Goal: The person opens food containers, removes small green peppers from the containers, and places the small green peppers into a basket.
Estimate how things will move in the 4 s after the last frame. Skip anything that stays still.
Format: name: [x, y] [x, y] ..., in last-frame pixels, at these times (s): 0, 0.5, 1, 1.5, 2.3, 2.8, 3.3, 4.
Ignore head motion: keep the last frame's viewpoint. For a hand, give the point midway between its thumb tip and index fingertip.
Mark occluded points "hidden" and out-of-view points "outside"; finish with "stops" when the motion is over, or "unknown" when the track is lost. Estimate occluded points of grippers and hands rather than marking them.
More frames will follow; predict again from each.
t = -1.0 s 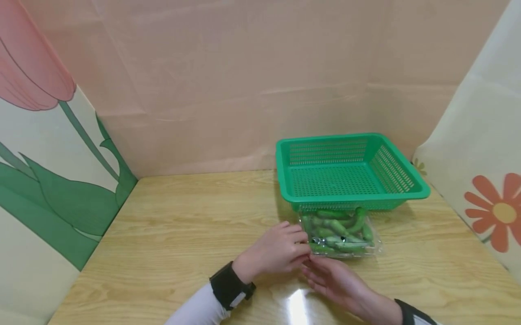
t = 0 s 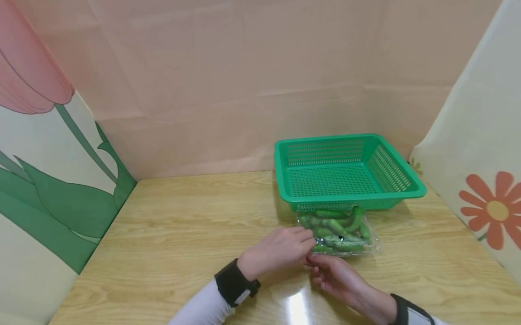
left hand: [323, 251] [324, 254] [320, 252] [319, 252] [370, 250] [392, 256] [396, 252] [393, 250]
right hand: [321, 255] [321, 259] [320, 260] [321, 267] [373, 277] [397, 258] [394, 251] [394, 253]

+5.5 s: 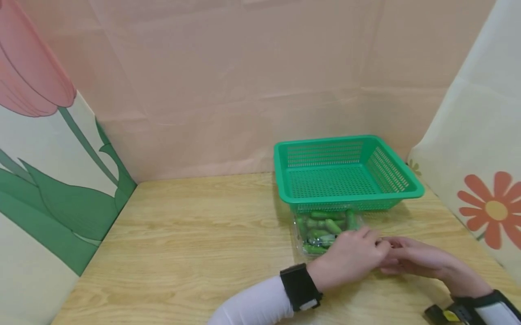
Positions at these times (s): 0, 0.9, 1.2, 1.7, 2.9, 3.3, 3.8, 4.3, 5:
clear plastic clamshell container of peppers: [332, 232] [337, 234] [340, 236] [347, 244] [345, 256] [340, 258] [331, 258] [324, 253] [320, 244]
left hand: [396, 249] [369, 233] [371, 230] [375, 229] [346, 210] [329, 205] [290, 213] [265, 220] [255, 224]
right hand: [391, 250] [395, 248] [400, 246] [407, 245] [393, 235] [385, 234] [372, 232] [364, 226] [358, 217]

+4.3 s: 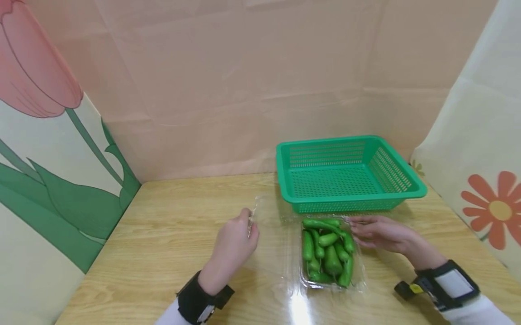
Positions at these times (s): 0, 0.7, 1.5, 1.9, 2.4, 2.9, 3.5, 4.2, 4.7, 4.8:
clear plastic clamshell container of peppers: [326, 252] [323, 243] [322, 242] [322, 243] [322, 242] [322, 242] [322, 243] [323, 243] [322, 242] hidden
slender curved green pepper: [348, 241] [348, 241] [348, 241] [348, 241] [348, 241] [348, 241] [348, 241] [348, 241] [348, 241] [337, 223]
left hand: [267, 220] [258, 223] [259, 234] [262, 241] [279, 235] [304, 241] [313, 242] stops
right hand: [366, 225] [360, 217] [358, 215] [358, 215] [358, 214] [358, 214] [358, 214] [357, 214] [352, 225] [351, 227]

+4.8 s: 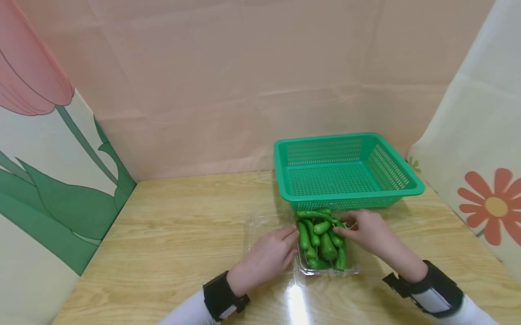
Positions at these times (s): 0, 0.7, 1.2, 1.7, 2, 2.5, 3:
slender curved green pepper: [339, 225] [339, 223] [343, 220] [349, 219] [359, 217] [345, 198] [327, 175]
right hand: [349, 225] [354, 226] [360, 225] [371, 227] [377, 222] [365, 202] [345, 180]

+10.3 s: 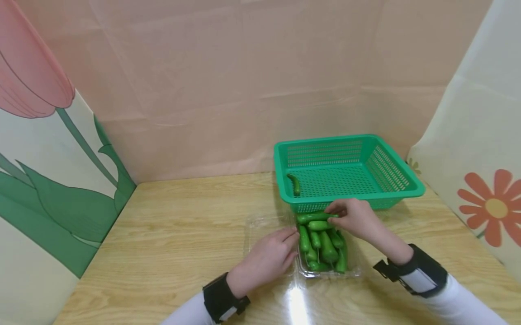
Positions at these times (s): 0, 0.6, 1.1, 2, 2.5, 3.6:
right hand: [340, 217] [343, 207] [333, 210] [323, 213] [322, 210] unknown

